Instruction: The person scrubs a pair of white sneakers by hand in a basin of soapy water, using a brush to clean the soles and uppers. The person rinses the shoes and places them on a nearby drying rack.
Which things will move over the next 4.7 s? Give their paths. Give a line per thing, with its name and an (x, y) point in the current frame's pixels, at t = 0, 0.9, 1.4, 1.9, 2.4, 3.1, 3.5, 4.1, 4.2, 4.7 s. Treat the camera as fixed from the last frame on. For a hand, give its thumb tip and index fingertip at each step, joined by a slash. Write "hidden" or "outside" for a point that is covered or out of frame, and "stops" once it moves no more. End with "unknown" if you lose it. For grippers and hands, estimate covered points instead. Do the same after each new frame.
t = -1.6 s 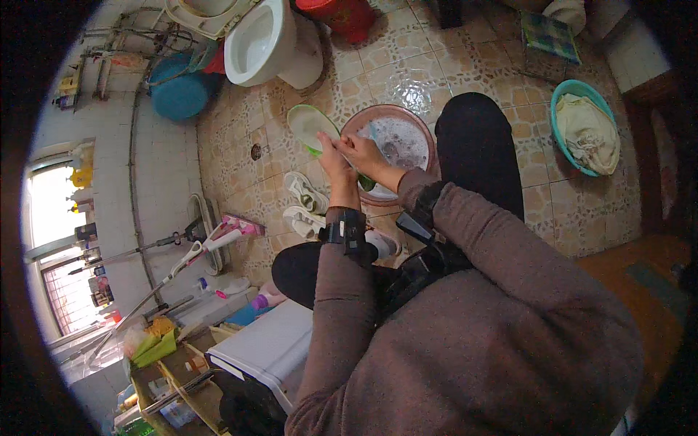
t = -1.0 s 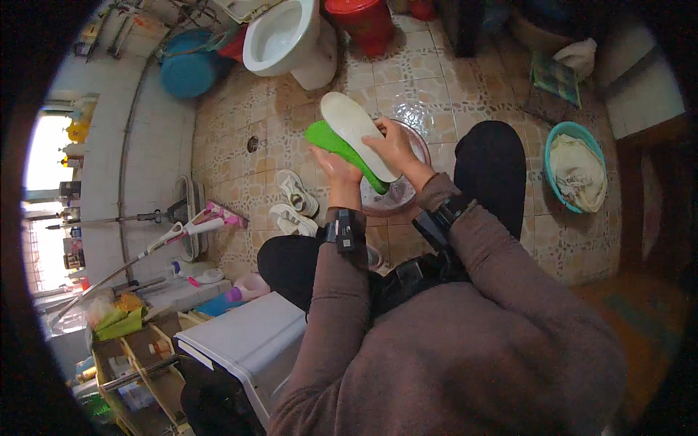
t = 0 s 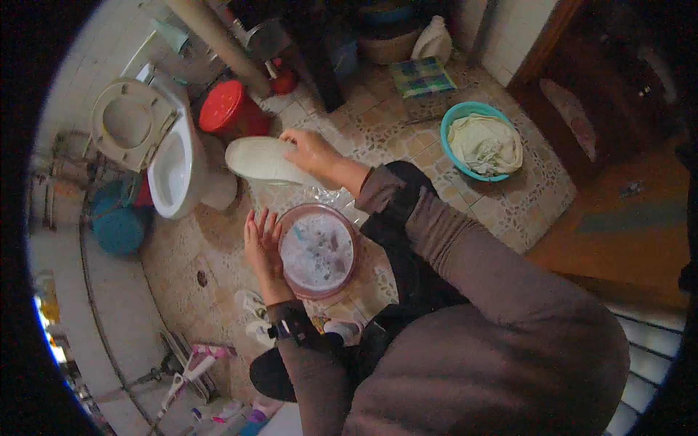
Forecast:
white and green insole: (273, 159) (444, 86) stops
white and green insole: (273, 177) (439, 95) (456, 100) (456, 100) (456, 100) (456, 100) hidden hidden hidden hidden
white sneaker: (260, 332) (260, 332) (273, 328) (263, 319) (286, 260) (332, 233) (338, 239) (330, 234) (330, 233) (322, 233)
blue scrub brush: (300, 233) (300, 233) (300, 233) (300, 233) (300, 233) (318, 244) (342, 280) hidden hidden hidden
left hand: (249, 225)/(253, 213) (269, 290)/(274, 289) (260, 322)/(264, 324) (269, 301)/(267, 300) (301, 277)/(292, 273) (328, 253)/(319, 248) (336, 271)/(333, 273) (338, 270)/(335, 272) (338, 267)/(334, 270) (319, 252)/(302, 249)
right hand: (287, 155)/(282, 143) (450, 76)/(451, 68) (419, 72)/(418, 63) (265, 129)/(269, 126) (301, 241)/(299, 255) (338, 243)/(336, 217) (343, 251)/(328, 229) (339, 244)/(328, 220) stops

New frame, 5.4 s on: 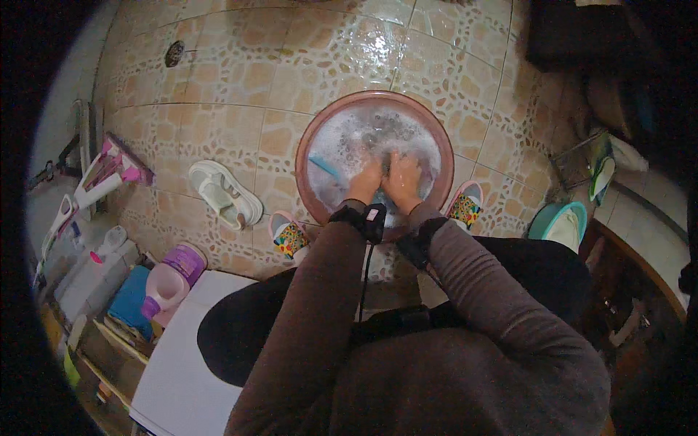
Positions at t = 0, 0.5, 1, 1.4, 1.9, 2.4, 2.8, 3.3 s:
white sneaker: (387, 153) (395, 145) (390, 138) (387, 152) (405, 155) (434, 165) (432, 166) (453, 166)
left hand: (376, 171)/(373, 152) (354, 141)/(372, 138) (366, 136)/(369, 135) (375, 164)/(369, 159) (349, 141)/(371, 138) (370, 143)/(370, 140) (338, 132)/(354, 130) (387, 146)/(404, 140)
right hand: (382, 174)/(392, 151) (394, 184)/(415, 146) (390, 173)/(403, 134) (389, 174)/(399, 143) (404, 180)/(427, 139) (433, 191)/(466, 134) (444, 188)/(464, 134) (455, 216)/(486, 145)

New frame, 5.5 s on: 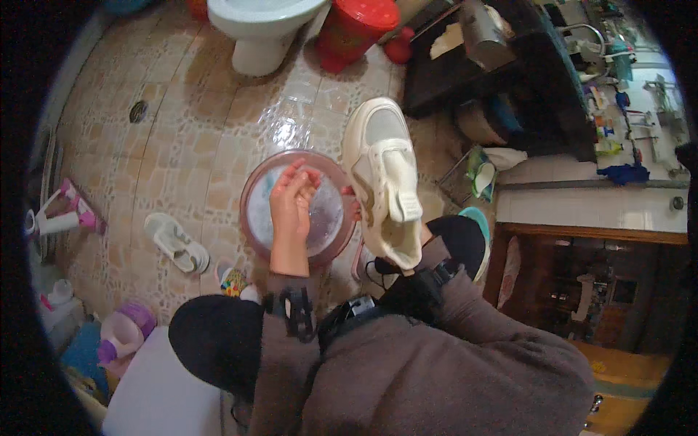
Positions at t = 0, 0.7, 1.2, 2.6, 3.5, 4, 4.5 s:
white sneaker: (384, 177) (326, 185) (306, 202) (305, 203) (326, 187) (330, 177) (307, 195)
left hand: (300, 174)/(299, 161) (286, 217)/(280, 202) (297, 208)/(291, 188) (303, 204)/(294, 185) (301, 194)/(315, 195) (309, 182)/(324, 186) (312, 212)/(304, 215)
right hand: (409, 177)/(362, 176) (322, 198)/(340, 169) (307, 218)/(311, 192) (305, 219)/(312, 195) (319, 204)/(339, 175) (325, 192)/(342, 162) (311, 211)/(312, 184)

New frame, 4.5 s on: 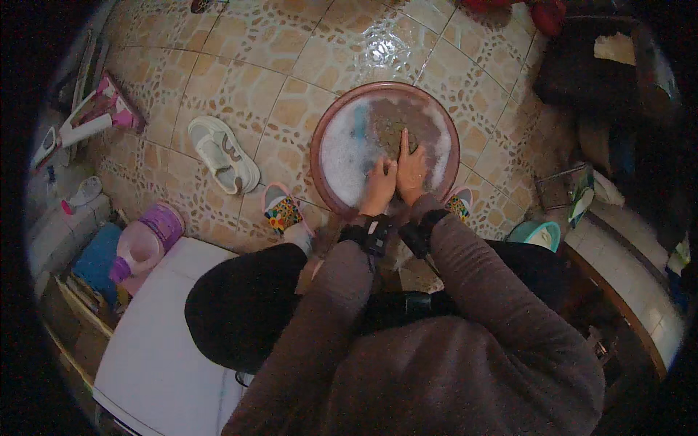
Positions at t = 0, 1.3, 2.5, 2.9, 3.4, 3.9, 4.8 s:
white sneaker: (396, 138) (436, 143) (397, 142) (431, 148) (402, 137) (395, 139) (404, 139)
left hand: (394, 161)/(384, 158) (392, 157)/(415, 154) (385, 161)/(382, 159) (363, 157)/(361, 159) (356, 163)/(358, 170) (354, 170)/(359, 176) (352, 172)/(356, 181)
right hand: (393, 159)/(406, 130) (430, 145)/(462, 125) (391, 159)/(414, 133) (414, 167)/(453, 139) (391, 156)/(416, 128) stops

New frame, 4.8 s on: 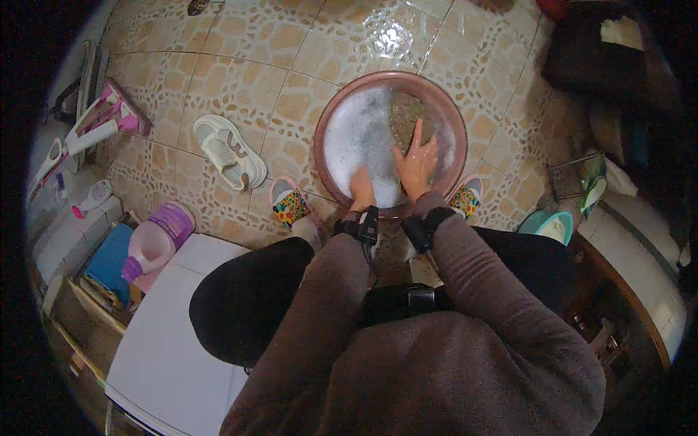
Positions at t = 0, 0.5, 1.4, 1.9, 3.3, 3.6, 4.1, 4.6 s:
white sneaker: (410, 129) (408, 123) (469, 150) (475, 181) (514, 141) (503, 162) (504, 141) (469, 158)
left hand: (360, 163)/(365, 173) (364, 162)/(361, 165) (407, 111)/(431, 104) (398, 119)/(434, 82) (485, 184)/(474, 171) (492, 180)/(490, 181) (463, 108)/(480, 108) (451, 88)/(495, 85)
right hand: (395, 148)/(423, 120) (399, 145)/(428, 119) (484, 215)/(536, 154) (476, 252)/(566, 222) (551, 129)/(545, 87) (535, 142)/(501, 114) (501, 143)/(553, 88) (482, 152)/(531, 74)

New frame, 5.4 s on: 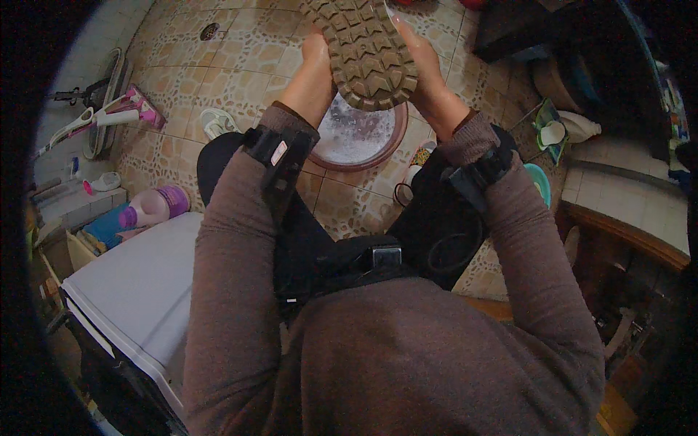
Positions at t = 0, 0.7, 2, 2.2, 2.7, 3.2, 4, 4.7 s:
white sneaker: (358, 46) (312, 25) (293, 31) (278, 35) (243, 30) (132, 87) (131, 95) (161, 60)
white sneaker: (219, 124) (219, 124) (219, 124) (219, 124) (219, 124) (219, 124) (227, 140) (360, 126)
left hand: (317, 3)/(350, 3) (305, 6)/(312, 5) (250, 41)/(280, 27) (230, 54)/(265, 35) (188, 50)/(224, 29) (92, 100)/(112, 77) (100, 93)/(118, 81) (122, 61)/(141, 45)
right hand: (405, 27)/(383, 32) (347, 35)/(341, 40) (395, 67)/(380, 62) (579, 233)/(578, 270) (594, 330)/(600, 388) (259, 166)/(250, 149) (231, 152)/(229, 143) (393, 118)/(382, 116)

